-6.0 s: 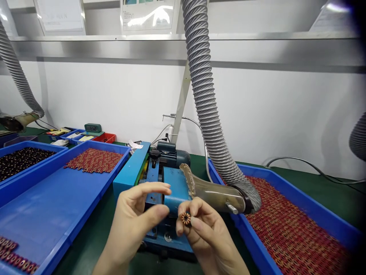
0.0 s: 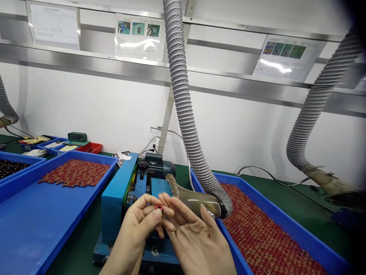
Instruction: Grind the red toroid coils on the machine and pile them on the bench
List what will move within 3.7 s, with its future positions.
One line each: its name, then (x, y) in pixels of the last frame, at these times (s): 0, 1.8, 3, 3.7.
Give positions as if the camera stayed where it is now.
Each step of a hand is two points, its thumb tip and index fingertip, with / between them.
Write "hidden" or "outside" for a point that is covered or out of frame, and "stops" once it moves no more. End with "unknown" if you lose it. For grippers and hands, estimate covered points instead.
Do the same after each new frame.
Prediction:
red toroid coil with black core: (159, 209) hidden (181, 237) (180, 234)
right hand: (199, 201)/(173, 196) (198, 223)/(178, 208) (194, 225)/(181, 219) (192, 223)/(179, 218)

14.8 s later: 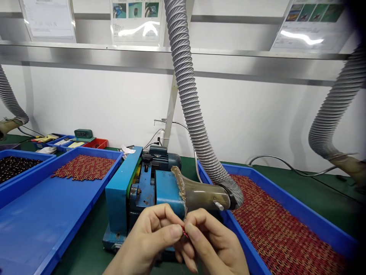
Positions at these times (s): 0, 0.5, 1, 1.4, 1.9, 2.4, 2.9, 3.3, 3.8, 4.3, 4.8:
red toroid coil with black core: (184, 231) (181, 228) (183, 234) (176, 231) (168, 229) (164, 231) hidden hidden hidden (168, 232) (166, 234)
left hand: (185, 224)/(181, 233) (186, 224)/(190, 224) (183, 234)/(183, 232) (189, 234)/(183, 239) (181, 221)/(182, 236) (170, 220)/(177, 233) (170, 221)/(180, 230) (173, 221)/(182, 232) (170, 219)/(180, 233) (173, 220)/(180, 235) (170, 219)/(180, 230)

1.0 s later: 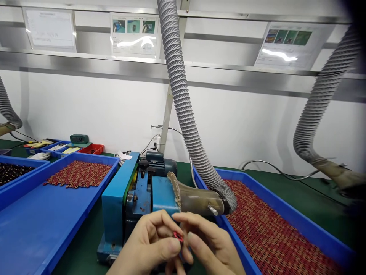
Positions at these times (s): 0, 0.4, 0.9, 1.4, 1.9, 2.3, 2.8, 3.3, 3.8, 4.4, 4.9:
red toroid coil with black core: (178, 238) (171, 236) (164, 234) (160, 236) hidden hidden hidden (163, 238) stops
left hand: (177, 238)/(178, 237) (183, 238)/(178, 245) (176, 226)/(177, 240) (166, 226)/(173, 237) (166, 227)/(175, 235) (169, 227)/(177, 237) (166, 225)/(175, 238) (169, 226)/(175, 240) (166, 225)/(175, 235) stops

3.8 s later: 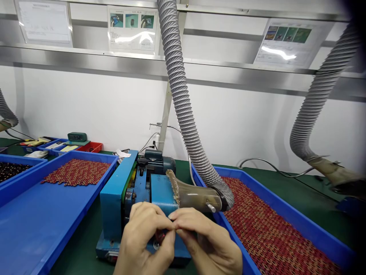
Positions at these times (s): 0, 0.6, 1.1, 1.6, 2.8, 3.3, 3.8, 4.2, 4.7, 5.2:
red toroid coil with black core: (160, 236) (162, 236) (162, 235) hidden (164, 220) (168, 219) (161, 222) (171, 214) (162, 230) (163, 229)
left hand: (164, 222)/(174, 232) (166, 222)/(174, 235) (165, 223)/(175, 233) (168, 225)/(178, 238) (160, 205)/(162, 215) (148, 205)/(149, 208) (160, 206)/(159, 219) (163, 226)/(170, 211) (160, 210)/(157, 219) (169, 229)/(171, 225)
right hand: (178, 227)/(177, 227) (180, 227)/(176, 230) (180, 225)/(178, 231) (193, 216)/(188, 240) (167, 220)/(167, 216) (168, 215)/(167, 211) (165, 220)/(166, 214) (174, 210)/(170, 205) (167, 222)/(171, 221) (169, 226)/(174, 225)

